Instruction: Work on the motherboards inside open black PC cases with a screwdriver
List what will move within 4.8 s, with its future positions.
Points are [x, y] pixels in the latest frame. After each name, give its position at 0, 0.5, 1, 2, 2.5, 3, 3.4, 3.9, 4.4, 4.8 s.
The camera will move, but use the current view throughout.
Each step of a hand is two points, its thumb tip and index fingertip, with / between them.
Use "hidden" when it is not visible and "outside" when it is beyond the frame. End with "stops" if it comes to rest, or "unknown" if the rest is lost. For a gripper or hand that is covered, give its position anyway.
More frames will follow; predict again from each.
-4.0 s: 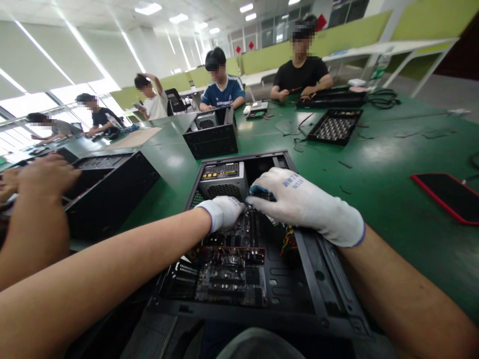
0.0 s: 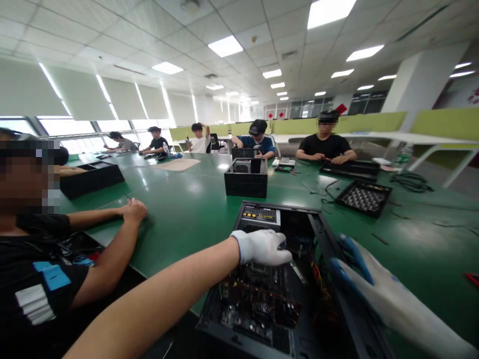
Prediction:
black PC case with dark motherboard and red card: [273, 284] [249, 267] [195, 238] [138, 207] stops
black PC case with green RAM slots: [247, 177] [247, 177] [247, 177] [245, 178] [247, 192] [261, 228] [275, 255] [287, 281] [293, 289] [290, 291]
left hand: [291, 255]/[281, 250] [237, 281]/[228, 280] [213, 264]/[215, 268] unknown
right hand: [333, 260]/[338, 238] [306, 255]/[299, 233] unknown

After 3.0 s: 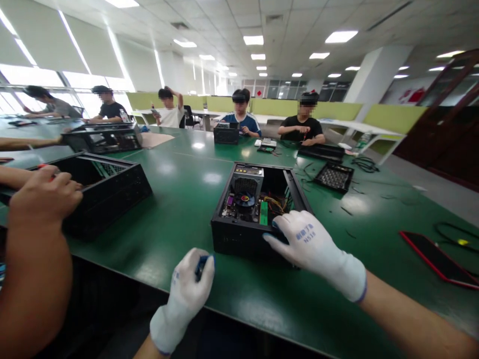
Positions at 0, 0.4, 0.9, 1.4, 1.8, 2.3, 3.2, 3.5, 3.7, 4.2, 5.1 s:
black PC case with green RAM slots: [258, 209] [282, 237] [297, 261] [303, 268] [298, 269] [306, 278] stops
CPU cooler fan with blue blades: [245, 200] [245, 200] [245, 200] [245, 200] [257, 243] [292, 230] [299, 226] [298, 226] hidden hidden hidden
left hand: [211, 256]/[210, 263] [266, 262]/[257, 267] [287, 315]/[277, 330] [288, 323]/[278, 336] [290, 324]/[278, 335] [290, 323]/[279, 333] [290, 309]/[284, 308] [275, 256]/[273, 245] [262, 252]/[267, 240] [260, 256]/[262, 241] [261, 253]/[260, 244]
right hand: [265, 236]/[277, 230] [294, 298]/[307, 291] outside/[337, 346] [279, 274]/[282, 257] [271, 264]/[266, 260] [299, 243]/[299, 240] [299, 223]/[299, 220] [301, 224]/[298, 219] [301, 225]/[298, 218] [302, 231]/[298, 224] [303, 233]/[298, 225]

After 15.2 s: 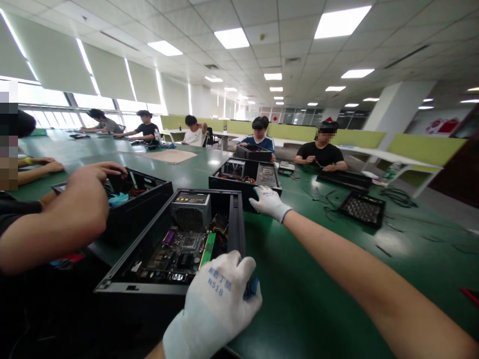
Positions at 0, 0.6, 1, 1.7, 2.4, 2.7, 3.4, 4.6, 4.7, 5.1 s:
black PC case with green RAM slots: [183, 254] [180, 252] [177, 253] [146, 226] [127, 201] stops
black PC case with blue motherboard and orange cables: [245, 182] [245, 183] [262, 185] [276, 195] [306, 240] [330, 271] [348, 340] [336, 344] stops
black CPU cooler fan: hidden hidden hidden hidden hidden [296, 241] [296, 241] [309, 252] stops
left hand: [250, 280]/[251, 270] [248, 270]/[249, 261] [247, 270]/[249, 259] [216, 236]/[212, 226] [271, 274]/[264, 251] [291, 315]/[269, 297] outside [327, 338]/[326, 319] [314, 297]/[313, 286] [296, 291]/[292, 281]
right hand: [249, 199]/[252, 191] [251, 190]/[254, 183] [277, 191]/[279, 185] [289, 204]/[294, 195] [319, 271]/[328, 267] outside/[383, 347] outside [316, 266]/[313, 248] [314, 263]/[312, 247] [314, 261]/[311, 243]

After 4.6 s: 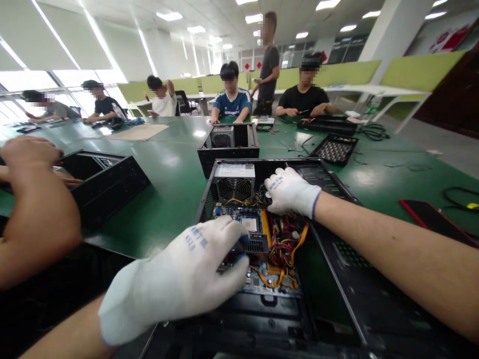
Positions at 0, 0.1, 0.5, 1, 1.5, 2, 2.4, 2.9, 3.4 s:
left hand: [240, 254]/[246, 242] [245, 229]/[249, 221] [254, 230]/[254, 223] [247, 228]/[254, 215] [249, 229]/[253, 218] [250, 229]/[253, 218] [251, 229]/[254, 216] [252, 231]/[255, 218] [251, 234]/[255, 218]

